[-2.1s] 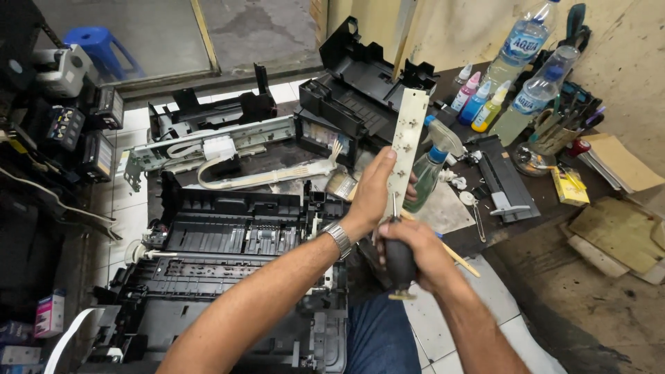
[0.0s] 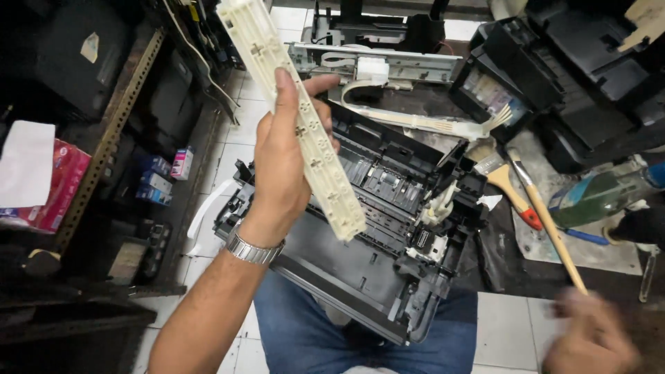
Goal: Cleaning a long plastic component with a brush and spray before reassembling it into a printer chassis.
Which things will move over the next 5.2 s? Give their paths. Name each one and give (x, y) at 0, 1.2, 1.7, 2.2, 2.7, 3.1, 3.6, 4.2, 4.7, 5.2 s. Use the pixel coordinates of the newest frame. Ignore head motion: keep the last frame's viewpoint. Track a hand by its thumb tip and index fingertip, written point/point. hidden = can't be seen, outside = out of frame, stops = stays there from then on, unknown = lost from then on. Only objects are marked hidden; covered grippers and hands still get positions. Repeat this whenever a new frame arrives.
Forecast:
long cream plastic strip: (293, 116) (157, 276) (165, 277) (163, 266) (189, 276) (135, 297) (305, 214) (332, 223) (387, 165) (367, 219)
black printer chassis: (359, 218) (355, 225) (350, 232) (357, 226) (351, 216) stops
left hand: (287, 79)/(337, 79) (144, 260)/(175, 259) (154, 269)/(188, 271) (150, 257)/(183, 256) (167, 256)/(199, 252) (101, 297)/(130, 271) (295, 218)/(299, 193) (317, 227)/(323, 234) (237, 317)/(264, 288) (261, 336)/(269, 328)
right hand: (556, 335)/(559, 313) (458, 306)/(452, 298) (475, 277)/(479, 267) (488, 285)/(486, 271) (474, 267)/(471, 270) (536, 276)/(540, 306) (415, 247)/(420, 194) (418, 254)/(419, 211) (463, 219)/(476, 181) (435, 249)/(430, 215)

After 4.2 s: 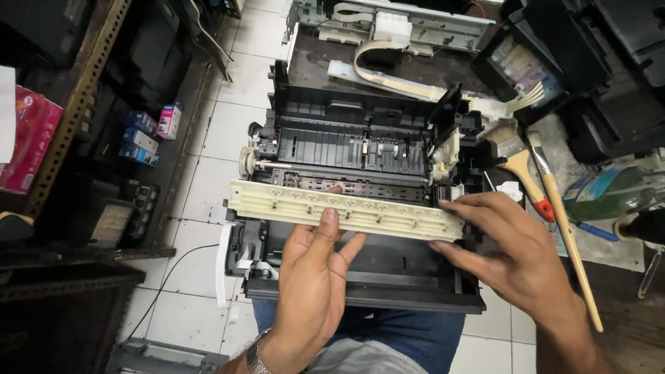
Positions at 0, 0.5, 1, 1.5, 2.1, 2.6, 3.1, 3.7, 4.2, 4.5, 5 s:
long cream plastic strip: (345, 211) (406, 146) (376, 202) (364, 210) (373, 215) (353, 219) (353, 221) (347, 214) (350, 213) stops
left hand: (328, 216)/(333, 223) (237, 313)/(266, 279) (256, 307)/(264, 299) (83, 246)/(82, 235) (245, 201)/(252, 181) (247, 193)/(255, 198) (249, 191)/(243, 200) (266, 201)/(262, 195) (269, 229)/(266, 196) (269, 230)/(261, 198) (272, 227)/(267, 198)
right hand: (438, 251)/(445, 204) (488, 214)/(508, 172) (449, 239)/(447, 203) (432, 244)/(425, 207) (441, 243)/(435, 205) (434, 252)/(420, 214) (434, 252)/(419, 215) (428, 250)/(441, 224) (428, 241)/(437, 205) (430, 239)/(437, 208) (445, 210)/(441, 205)

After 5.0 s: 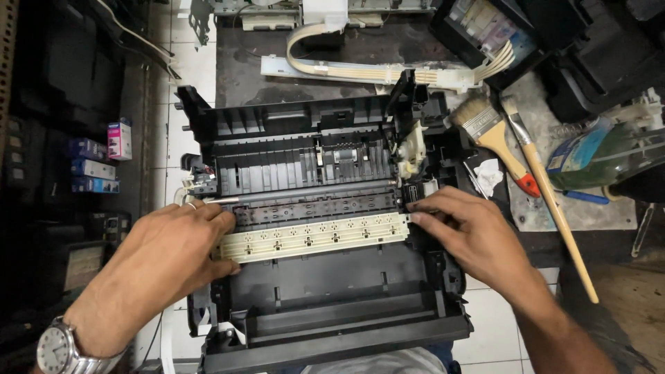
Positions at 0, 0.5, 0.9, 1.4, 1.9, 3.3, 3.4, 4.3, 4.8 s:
left hand: (229, 270)/(217, 240) (228, 268)/(217, 239) (233, 273)/(219, 244) (225, 271)/(208, 243) (222, 246)/(214, 251) (230, 252)/(223, 248) (238, 267)/(230, 238) (237, 276)/(229, 246) (234, 271)/(219, 251)
right hand: (414, 221)/(410, 211) (402, 215)/(404, 216) (407, 218)/(410, 220) (401, 224)/(406, 225) (407, 215)/(406, 221) (402, 251)/(395, 214) (401, 251)/(396, 215) (401, 250)/(398, 224) (409, 247)/(408, 224)

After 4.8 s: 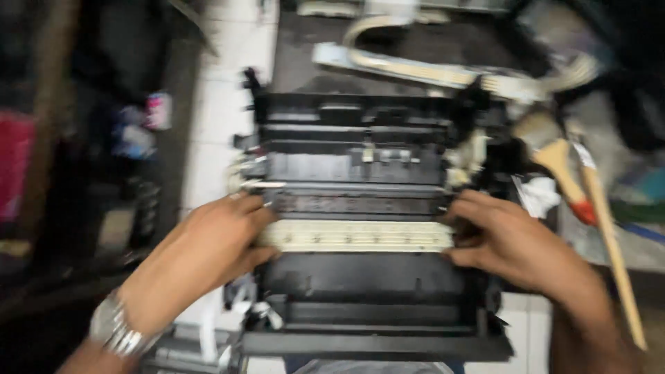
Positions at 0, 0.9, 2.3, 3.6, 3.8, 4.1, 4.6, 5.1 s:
long cream plastic strip: (355, 236) (372, 225) (357, 233) (351, 235) stops
pale guide strip with ink tubes: (428, 71) (428, 71) (428, 71) (425, 73) (417, 69) (409, 66) (419, 74) (418, 72)
left hand: (272, 255)/(260, 233) (184, 219)/(228, 211) (336, 253)/(338, 231) outside/(0, 232) unknown
right hand: (450, 257)/(452, 234) (453, 257)/(447, 222) (482, 245)/(464, 229) (547, 101)/(546, 81) (502, 85)/(502, 54) (483, 98)/(477, 70) (500, 107)/(502, 77) (497, 96)/(497, 72)

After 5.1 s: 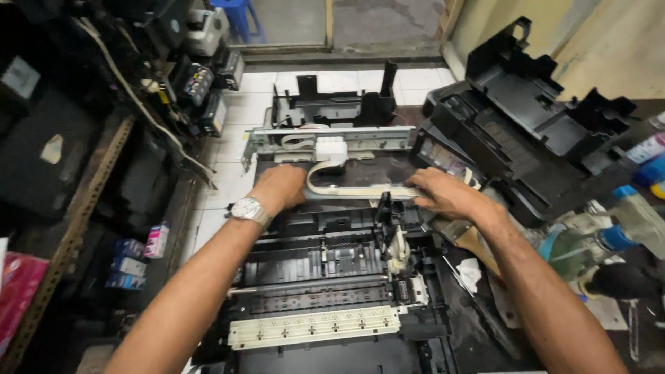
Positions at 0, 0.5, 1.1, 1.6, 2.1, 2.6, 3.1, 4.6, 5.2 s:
long thin wooden brush: hidden (488, 227) (505, 249) (526, 249) (506, 232) (331, 159) (296, 123) (250, 136) (263, 144)
pale guide strip with ink tubes: (366, 192) (378, 198) (364, 194) (366, 193) (341, 194) (313, 189) (307, 185) (313, 184) (313, 184)
left hand: (301, 195)/(299, 186) (307, 215)/(302, 201) (297, 198)/(299, 179) (289, 193)/(290, 183) (269, 199)/(293, 157) (257, 200)/(252, 183) (248, 199)/(250, 174) stops
right hand: (415, 205)/(411, 189) (480, 262)/(488, 245) (513, 272)/(515, 271) (525, 251)/(522, 227) (517, 132)/(524, 117) (298, 175)/(295, 166) (299, 182)/(303, 180) (252, 171)/(265, 175) (286, 180)/(301, 174)

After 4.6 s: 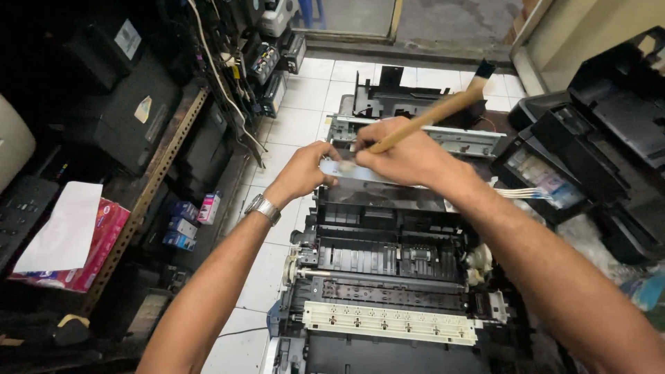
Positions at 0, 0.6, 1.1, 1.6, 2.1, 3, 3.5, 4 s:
long thin wooden brush: (418, 123) (407, 131) (479, 135) (537, 136) (550, 153) (632, 165) (623, 168) (613, 171)
pale guide strip with ink tubes: (400, 179) (401, 178) (404, 181) (403, 181) (408, 183) (413, 185) stops
left hand: (336, 186)/(338, 161) (335, 186)/(336, 162) (335, 189)/(335, 166) (336, 190)/(335, 167) (342, 193)/(337, 170) (348, 195)/(344, 170) stops
right hand: (359, 157)/(368, 163) (386, 171)/(399, 167) (426, 171)/(429, 172) (468, 172)/(479, 173) (495, 167)/(505, 177) (508, 174)/(512, 173) (508, 178)/(514, 176) (513, 176)/(521, 185)

